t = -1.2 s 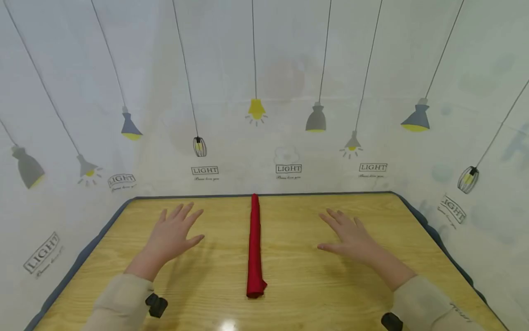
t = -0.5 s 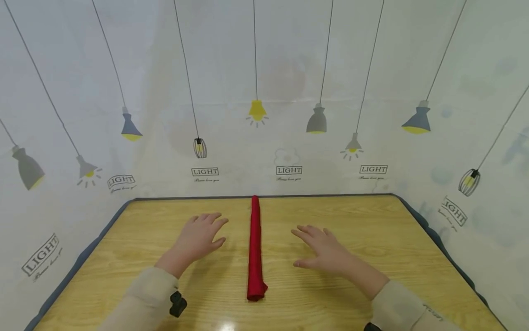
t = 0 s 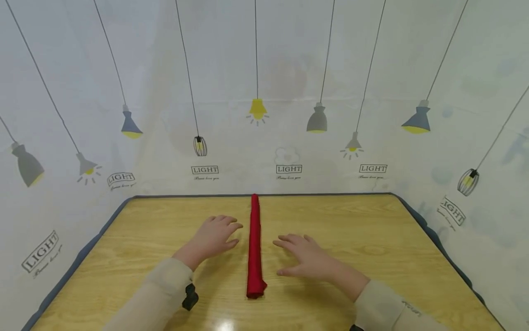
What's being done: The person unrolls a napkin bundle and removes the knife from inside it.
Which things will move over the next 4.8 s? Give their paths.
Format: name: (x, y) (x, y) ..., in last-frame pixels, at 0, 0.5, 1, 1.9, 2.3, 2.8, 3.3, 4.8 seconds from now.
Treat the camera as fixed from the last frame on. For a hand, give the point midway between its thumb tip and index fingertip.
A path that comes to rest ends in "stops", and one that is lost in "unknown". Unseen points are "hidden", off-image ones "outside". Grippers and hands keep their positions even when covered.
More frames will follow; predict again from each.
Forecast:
red cloth napkin: (255, 248) (255, 248) (254, 249) (256, 249) (256, 250) (257, 250) (262, 251) (271, 253)
left hand: (242, 230) (250, 235) (254, 243) (257, 245) (258, 245) (260, 245) (262, 244) (275, 244)
right hand: (276, 251) (264, 261) (259, 268) (260, 266) (251, 270) (252, 272) (256, 271) (272, 274)

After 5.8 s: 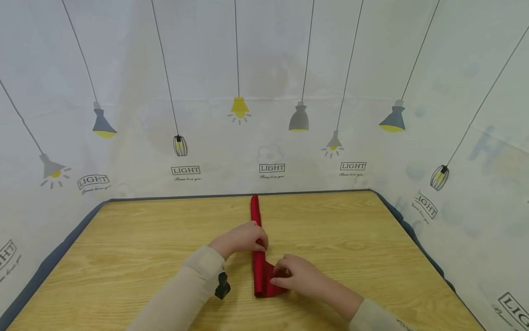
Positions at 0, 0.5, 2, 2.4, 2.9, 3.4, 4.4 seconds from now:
red cloth napkin: (260, 257) (260, 258) (258, 265) (257, 269) (254, 270) (253, 268) (250, 267)
left hand: (266, 246) (265, 246) (262, 252) (260, 255) (257, 254) (250, 256) (244, 269)

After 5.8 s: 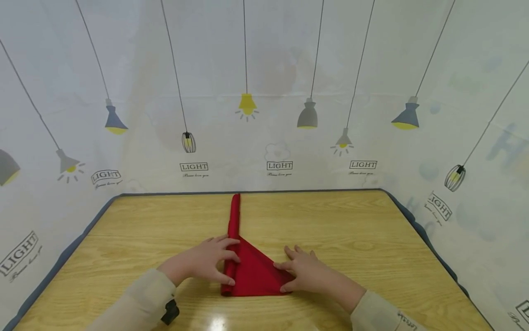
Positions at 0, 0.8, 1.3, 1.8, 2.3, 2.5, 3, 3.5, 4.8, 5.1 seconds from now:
red cloth napkin: (250, 265) (248, 264) (246, 263) (243, 262) (243, 262) (246, 263) (256, 263) (261, 264) (271, 263) (273, 263)
left hand: (239, 267) (236, 265) (228, 268) (225, 271) (223, 272) (226, 272) (234, 273) (239, 273) (247, 275) (247, 273)

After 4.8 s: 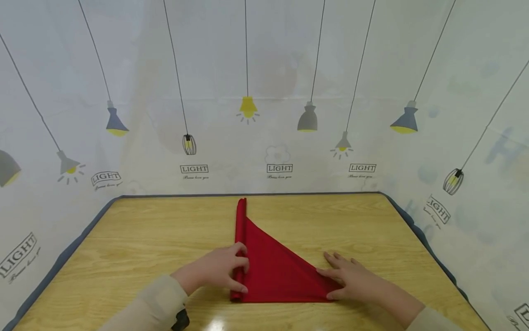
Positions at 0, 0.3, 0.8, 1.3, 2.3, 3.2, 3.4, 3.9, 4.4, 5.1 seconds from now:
red cloth napkin: (271, 266) (273, 265) (276, 265) (279, 266) (282, 265) stops

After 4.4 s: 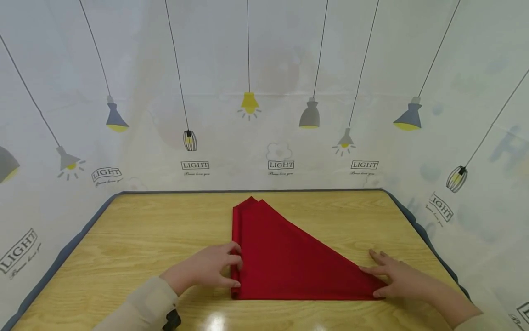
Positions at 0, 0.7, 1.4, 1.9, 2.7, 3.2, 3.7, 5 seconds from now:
red cloth napkin: (287, 261) (286, 260) (285, 260) (284, 260) (280, 260) (278, 260) stops
iridescent table knife: hidden hidden hidden hidden (226, 222) (223, 223) (219, 225) (214, 228)
left hand: (242, 274) (241, 273) (236, 275) (235, 275) (228, 273) (223, 273) (220, 271) (214, 276)

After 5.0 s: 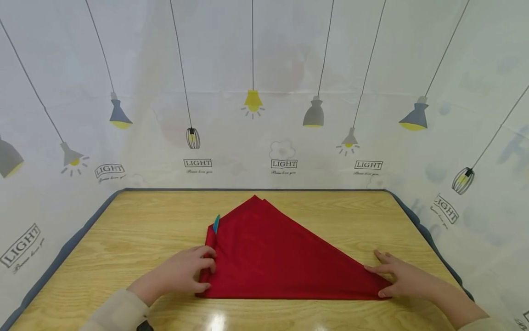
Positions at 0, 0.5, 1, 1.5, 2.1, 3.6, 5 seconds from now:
iridescent table knife: (217, 226) (214, 226) (208, 232) (207, 234) (202, 238) (191, 241) (185, 241)
left hand: (216, 275) (211, 275) (209, 271) (206, 274) (198, 273) (193, 275) (181, 276)

